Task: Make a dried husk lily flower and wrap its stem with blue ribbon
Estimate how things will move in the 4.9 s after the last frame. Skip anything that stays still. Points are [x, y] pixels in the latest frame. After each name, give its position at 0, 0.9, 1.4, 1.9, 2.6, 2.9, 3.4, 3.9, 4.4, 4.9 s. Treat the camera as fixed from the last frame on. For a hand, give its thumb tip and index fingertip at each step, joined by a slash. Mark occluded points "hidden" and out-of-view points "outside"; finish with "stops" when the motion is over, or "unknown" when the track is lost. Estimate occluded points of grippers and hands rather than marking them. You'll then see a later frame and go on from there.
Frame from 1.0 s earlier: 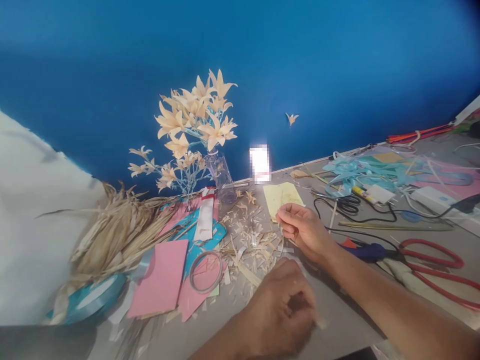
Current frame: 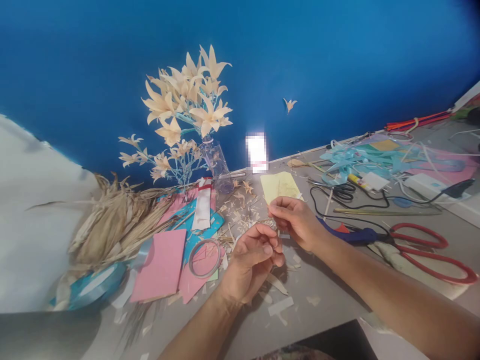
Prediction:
small husk flower on a thin stem: [273, 218] [273, 217] [275, 216] [276, 212] [266, 220] [262, 219] [259, 217] [253, 225] [233, 226] [234, 227]
left hand: [277, 248]/[274, 237] [299, 270]/[304, 285] unknown
right hand: [268, 207]/[272, 213] [268, 206]/[273, 213] [270, 205]/[274, 211] [271, 201]/[276, 207] [264, 212]/[267, 218] [260, 213]/[264, 221] [257, 212]/[264, 221] [253, 222]/[264, 229] [239, 196]/[243, 196] [245, 196]/[249, 199]

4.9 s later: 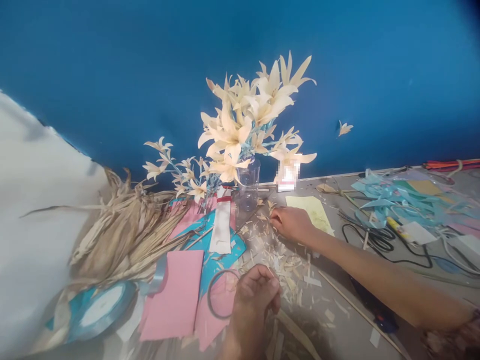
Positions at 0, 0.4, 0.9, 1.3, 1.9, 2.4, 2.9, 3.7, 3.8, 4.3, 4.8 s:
small husk flower on a thin stem: [272, 272] [261, 264] [278, 275] [291, 287] [294, 299] [293, 296] [286, 299] [280, 312] [276, 310] [265, 289] [276, 294]
dried husk petal: hidden [269, 230] [291, 266] [300, 289] [301, 289] [303, 290] [303, 298] [284, 317] [280, 320] hidden hidden
dried husk petal: hidden hidden hidden hidden hidden hidden hidden hidden hidden [276, 275] [295, 295]
left hand: [279, 278]/[273, 285] [269, 268]/[261, 275] [280, 276]/[272, 281] [303, 292]/[292, 295] [302, 300]/[292, 304] [299, 300]/[289, 301] [299, 302]/[292, 314] [282, 317]/[279, 322] [275, 311]/[273, 323] [265, 298]/[261, 312] [286, 302]/[277, 308]
right hand: [272, 220]/[274, 222] [275, 225]/[274, 227] [295, 266]/[293, 268] [302, 295]/[298, 294] [308, 300]/[302, 295] [312, 294]/[310, 295] [312, 290]/[309, 304] [284, 319]/[287, 334] [283, 310]/[286, 322] [281, 272]/[281, 277] [307, 302]/[307, 304]

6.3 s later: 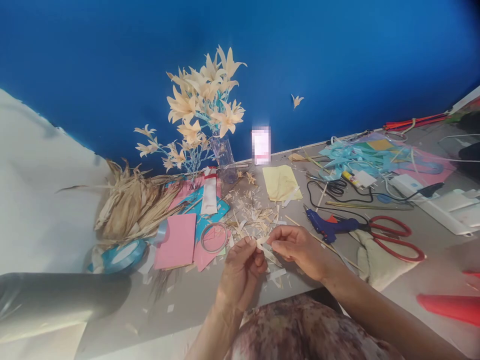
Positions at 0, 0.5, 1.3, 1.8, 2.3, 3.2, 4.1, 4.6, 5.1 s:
small husk flower on a thin stem: [259, 243] [258, 245] [260, 245] [259, 244] [261, 247] [258, 242] [259, 243] [261, 240] [262, 225]
dried husk petal: [266, 246] [270, 244] [266, 244] [262, 244] [264, 240] [261, 238] hidden hidden hidden
left hand: [258, 240]/[256, 249] [261, 241]/[259, 250] [263, 247]/[261, 247] [263, 247]/[258, 245] [258, 248]/[255, 250] [258, 244]/[258, 255] [258, 244]/[259, 257] [263, 242]/[263, 248] [268, 228]/[261, 237]
right hand: [270, 244]/[269, 246] [271, 240]/[277, 247] [266, 245]/[274, 250] [261, 248]/[266, 250] [264, 239]/[270, 239] [264, 238]/[269, 244] [264, 245]/[263, 248] [268, 242]/[273, 248] [344, 227]/[328, 219]

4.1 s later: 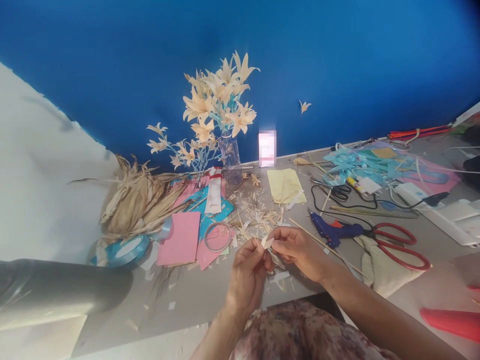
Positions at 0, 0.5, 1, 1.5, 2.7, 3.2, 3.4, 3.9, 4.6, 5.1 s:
blue hot glue gun: [331, 231] [331, 231] [330, 228] [338, 223] [332, 240] [332, 240] [331, 241] [325, 232] [352, 227] [352, 227]
small husk flower on a thin stem: [265, 242] [268, 240] [268, 224] [280, 212] [292, 211] [293, 210] [293, 211] [293, 212] [292, 218] [287, 217]
left hand: [265, 243]/[264, 256] [270, 241]/[268, 247] [274, 228]/[267, 237] [284, 215]/[276, 223] [298, 215]/[289, 222] [300, 215]/[289, 222] [299, 215]/[288, 222] [295, 216]/[285, 223] [295, 219]/[287, 231] [287, 219]/[284, 232]
right hand: [270, 243]/[269, 247] [274, 241]/[278, 248] [348, 232]/[333, 222] [354, 228]/[342, 216] [324, 243]/[327, 242] [322, 246]/[331, 243] [324, 243]/[331, 243] [345, 236]/[325, 224] [303, 216]/[308, 227] [295, 216]/[302, 229]

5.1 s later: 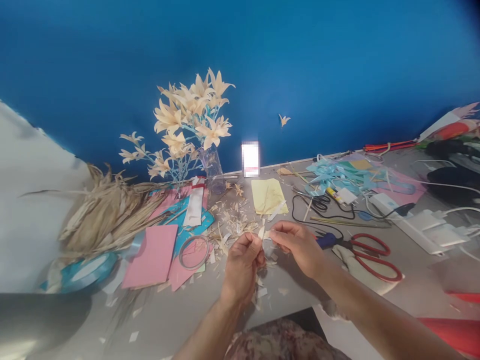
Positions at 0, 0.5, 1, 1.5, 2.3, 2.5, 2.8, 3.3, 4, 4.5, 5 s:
small husk flower on a thin stem: [262, 233] [262, 234] [262, 235] [261, 238] [262, 243] [260, 241] [259, 241] [259, 241] [257, 240] [237, 236] [211, 240]
left hand: [261, 235]/[259, 249] [262, 236]/[259, 250] [263, 238]/[260, 249] [262, 240]/[259, 252] [259, 245]/[259, 259] [257, 243]/[257, 256] [256, 243]/[255, 256] [257, 247]/[255, 254] [251, 248]/[251, 251] [229, 246]/[229, 248] [210, 245]/[212, 252]
right hand: [268, 232]/[276, 245] [265, 234]/[271, 243] [265, 235]/[269, 244] [264, 236]/[270, 247] [264, 237]/[269, 247] [264, 231]/[269, 247] [262, 241]/[268, 249] [264, 240]/[269, 248] [261, 239]/[268, 248] [241, 233]/[249, 241] [212, 240]/[218, 244]

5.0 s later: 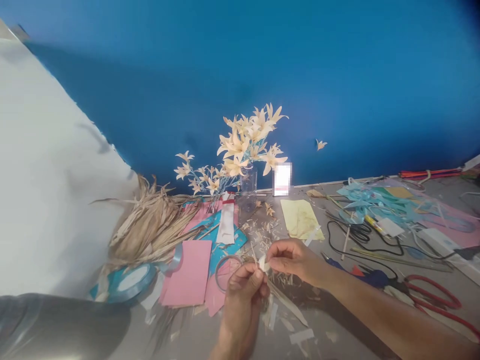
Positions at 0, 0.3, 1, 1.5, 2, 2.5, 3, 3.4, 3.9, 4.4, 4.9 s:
small husk flower on a thin stem: [263, 264] [255, 259] [252, 252] [267, 272] [264, 272] [266, 273] [269, 274] [268, 273] [271, 273] [279, 275] [280, 280]
dried husk petal: hidden hidden [264, 238] [275, 281] [273, 280] [275, 276] [275, 275] [274, 274] [277, 276] hidden hidden
left hand: [264, 269]/[261, 277] [254, 262]/[251, 274] [249, 253]/[247, 264] [268, 274]/[265, 285] [264, 278]/[260, 283] [268, 281]/[266, 289] [272, 284]/[270, 293] [271, 281]/[268, 286] [272, 282]/[271, 291] [283, 290]/[279, 288] [292, 296]/[280, 286]
right hand: [268, 265]/[269, 269] [272, 237]/[273, 244] [267, 230]/[267, 233] [284, 276]/[275, 283] [282, 286]/[277, 285] [280, 278]/[280, 281] [276, 274]/[282, 281] [275, 273]/[280, 281] [281, 283]/[277, 283] [281, 270]/[289, 281] [283, 279]/[288, 284]

